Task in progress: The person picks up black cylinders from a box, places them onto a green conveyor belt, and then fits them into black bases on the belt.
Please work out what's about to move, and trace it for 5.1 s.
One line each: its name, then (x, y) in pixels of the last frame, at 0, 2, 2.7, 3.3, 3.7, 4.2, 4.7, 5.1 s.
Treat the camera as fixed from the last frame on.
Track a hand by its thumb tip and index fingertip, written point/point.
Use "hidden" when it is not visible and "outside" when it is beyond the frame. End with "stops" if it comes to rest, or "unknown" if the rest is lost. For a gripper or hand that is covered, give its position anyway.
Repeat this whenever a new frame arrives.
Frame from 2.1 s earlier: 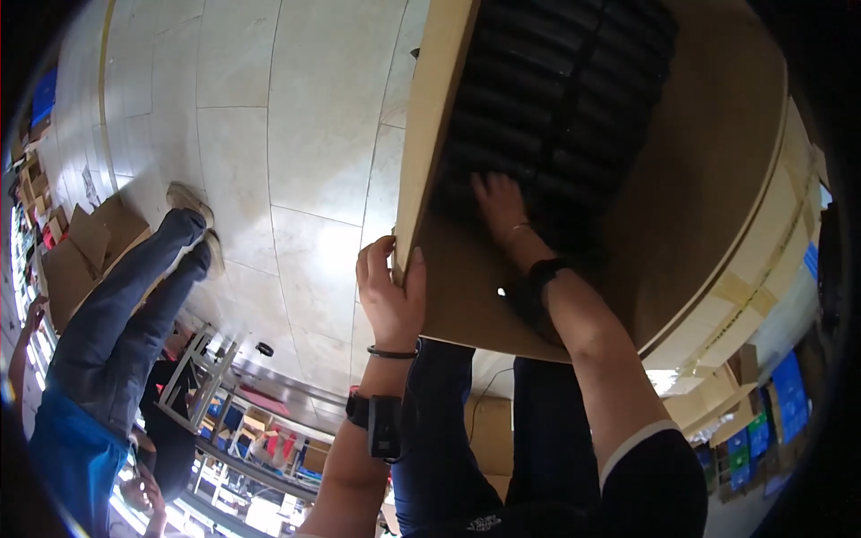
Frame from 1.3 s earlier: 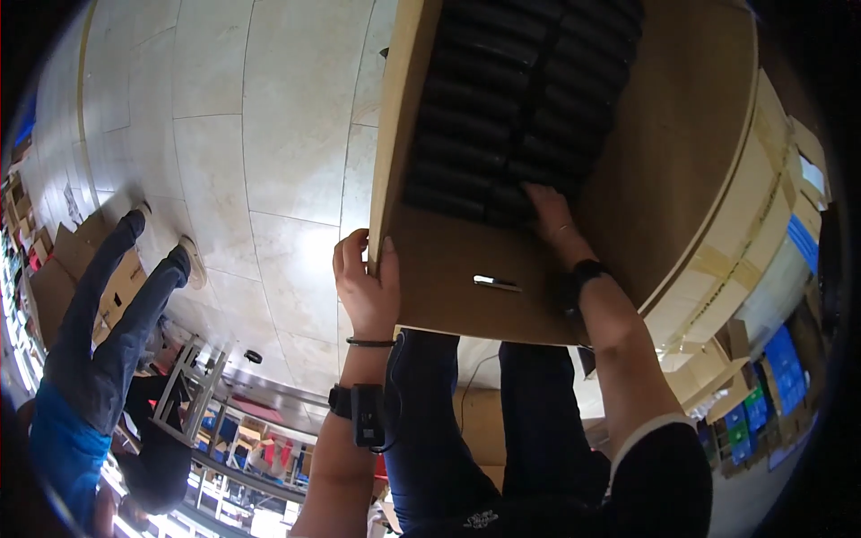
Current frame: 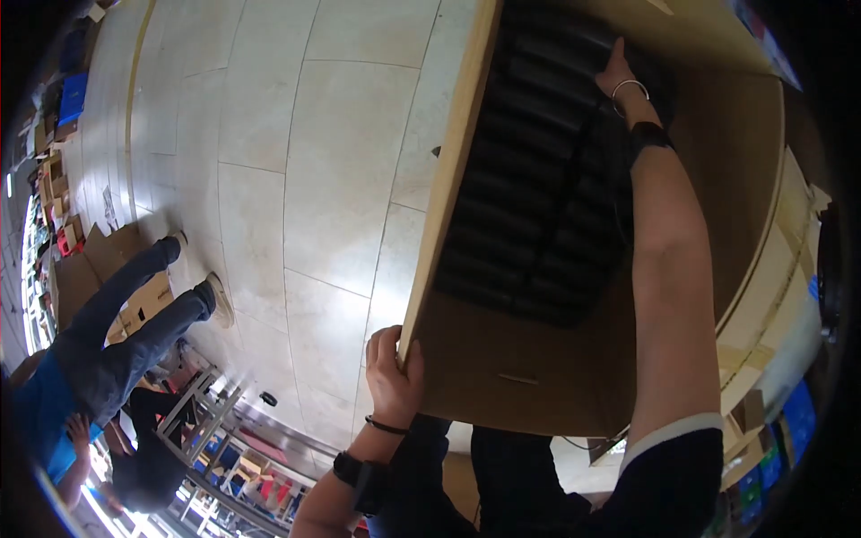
left hand: (409, 342)/(403, 331) outside outside outside outside outside outside outside
right hand: (595, 57)/(619, 32) outside outside outside outside outside outside outside

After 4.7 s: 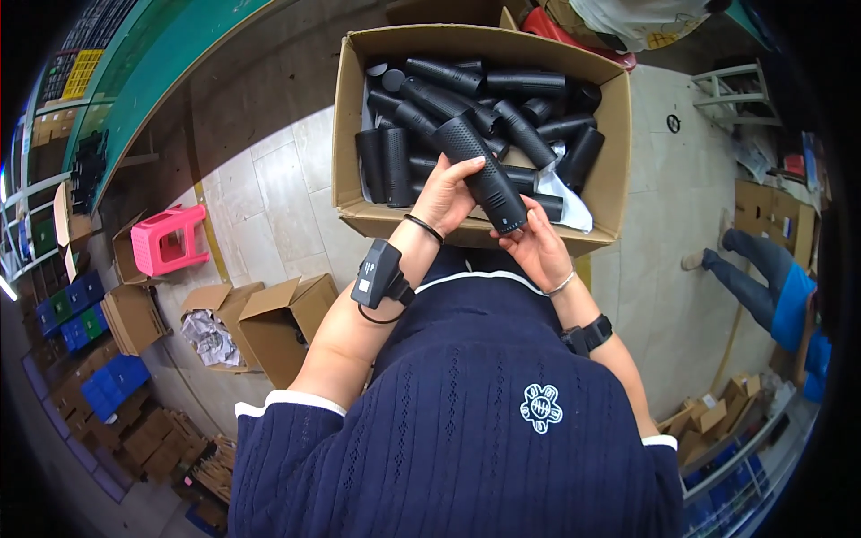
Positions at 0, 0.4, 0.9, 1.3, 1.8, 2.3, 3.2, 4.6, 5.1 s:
black perforated cylinder: (480, 174) (490, 182) (495, 183) (442, 190) (488, 210) (380, 213) (204, 206) (198, 15) outside
black perforated cylinder: (523, 133) (523, 133) (523, 133) (525, 135) (563, 166) (415, 175) (208, 197) outside outside
left hand: (479, 159)/(476, 144) (489, 162)/(488, 153) (499, 161)/(498, 164) (433, 156)/(448, 165) (499, 235)/(506, 177) (344, 199)/(397, 171) (188, 191)/(211, 171) (196, 3)/(208, 6) outside
right hand: (535, 210)/(515, 196) (541, 212)/(512, 212) (542, 218)/(510, 221) (546, 166)/(560, 150) (583, 184)/(588, 145) (479, 167)/(464, 148) (271, 184)/(265, 181) (215, 7)/(232, 2) outside

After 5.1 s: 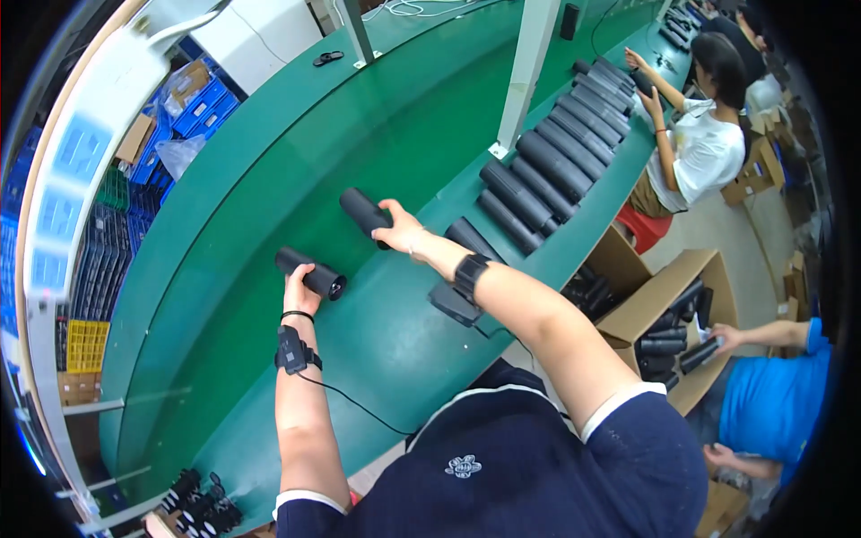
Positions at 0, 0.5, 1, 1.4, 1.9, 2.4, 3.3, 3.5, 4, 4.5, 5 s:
black perforated cylinder: (311, 273) (302, 258) (309, 258) stops
black perforated cylinder: (367, 218) (379, 188) stops
black perforated cylinder: (517, 195) (517, 195) (503, 209) (433, 273) (429, 299) (423, 311) (408, 321) (401, 318) (388, 326) stops
black perforated cylinder: (475, 239) (475, 239) (475, 239) (475, 239) (475, 239) (475, 239) (475, 239) (491, 254) (446, 291) (450, 319) (512, 351)
left hand: (310, 263)/(307, 261) (311, 248)/(274, 259) (446, 258)/(451, 252) (419, 267)/(444, 258) (418, 287)/(432, 280) (416, 301)/(430, 296) (418, 306)/(396, 303) (415, 306)/(376, 303) (452, 292)/(449, 280) (456, 317)/(458, 302) (516, 338)/(520, 332)
right hand: (375, 234)/(382, 205) (418, 218)/(414, 197) (523, 252)/(533, 223) (476, 323)/(484, 295) (463, 342)/(477, 304) (453, 355)/(464, 320) (509, 295)/(522, 278) (512, 285)/(525, 266) (484, 329)/(492, 293) (496, 351)/(498, 317) (537, 386)/(544, 357)

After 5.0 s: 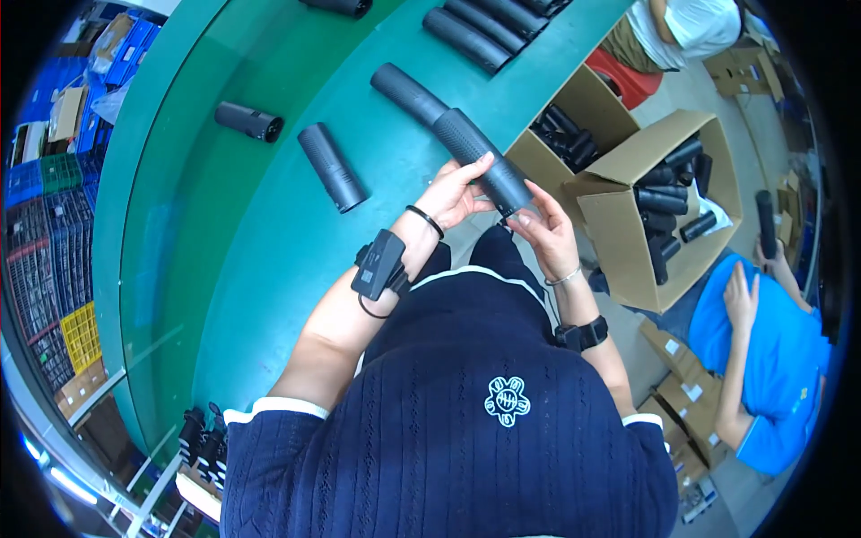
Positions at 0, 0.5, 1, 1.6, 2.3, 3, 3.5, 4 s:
black perforated cylinder: (482, 161) (589, 171) (653, 178) (709, 202) (719, 216) (768, 245) stops
black perforated cylinder: (409, 95) (409, 95) (409, 95) (409, 95) (409, 95) (409, 95) (455, 119) (533, 145)
left hand: (487, 155)/(492, 154) (575, 169)/(572, 165) (628, 173)/(615, 166) (674, 189)/(663, 181) (680, 202)/(667, 199) (547, 121)/(532, 112) (466, 109)/(449, 113) (540, 144)/(526, 137)
right hand: (523, 218)/(527, 184) (585, 225)/(590, 196) (631, 218)/(632, 196) (669, 228)/(673, 212) (669, 239)/(671, 225) (669, 255)/(664, 248) (594, 210)/(592, 201) (561, 196)/(565, 160)

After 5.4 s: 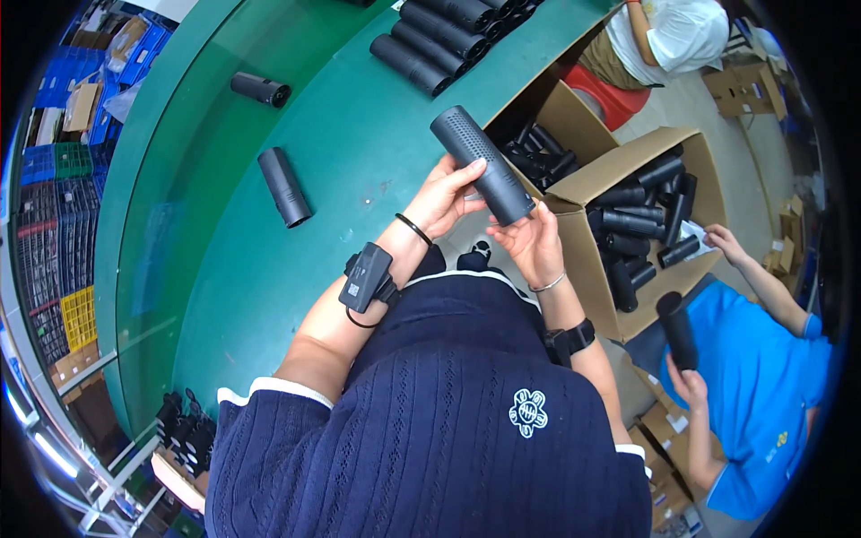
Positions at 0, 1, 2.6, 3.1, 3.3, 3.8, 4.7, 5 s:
black perforated cylinder: (284, 187) (279, 199) (192, 189) stops
black perforated cylinder: (678, 331) (678, 331) (678, 331) (678, 331) (678, 331) (678, 331) (617, 269) (604, 268)
black perforated cylinder: (482, 165) (383, 177) (230, 117) stops
black perforated cylinder: (410, 65) (410, 65) (408, 64) (395, 123) (388, 128) (280, 176) (290, 177) (294, 183)
left hand: (482, 162)/(481, 151) (299, 191)/(268, 189) (419, 59)/(376, 66) (371, 104)/(414, 105) (364, 110)/(407, 107) (265, 161)/(292, 152) (259, 161)/(286, 156) (272, 163)/(299, 162)
right hand: (541, 203)/(513, 199) (421, 199)/(423, 189) (482, 199)/(481, 204) (464, 177)/(460, 167) (447, 178)/(443, 161) (428, 152)/(431, 135) (621, 310)/(643, 268) (619, 311)/(634, 264)

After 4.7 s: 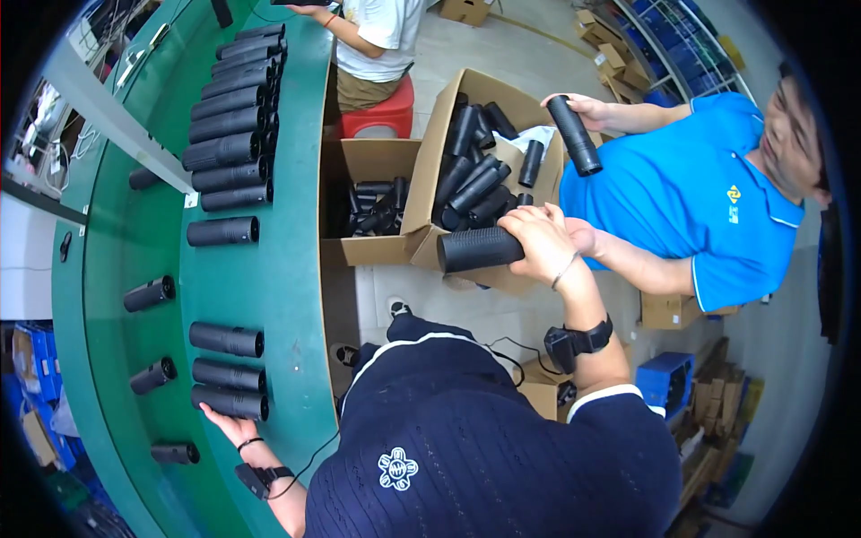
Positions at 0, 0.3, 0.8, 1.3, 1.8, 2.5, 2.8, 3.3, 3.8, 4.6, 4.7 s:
black perforated cylinder: (484, 249) (472, 264) (317, 434) (287, 528) outside stops
black perforated cylinder: (230, 402) (233, 407) (273, 512) outside outside outside (265, 523) (259, 492) (258, 495) (222, 488) (204, 486)
right hand: (519, 266)/(503, 225) (512, 274)/(489, 237) (347, 416)/(321, 396) (307, 506)/(272, 499) (299, 513)/(280, 505) (305, 485)/(272, 466) (307, 465)/(272, 448) (309, 435)/(281, 413) (301, 433)/(266, 421) (301, 401)/(284, 397) (302, 380)/(294, 378)

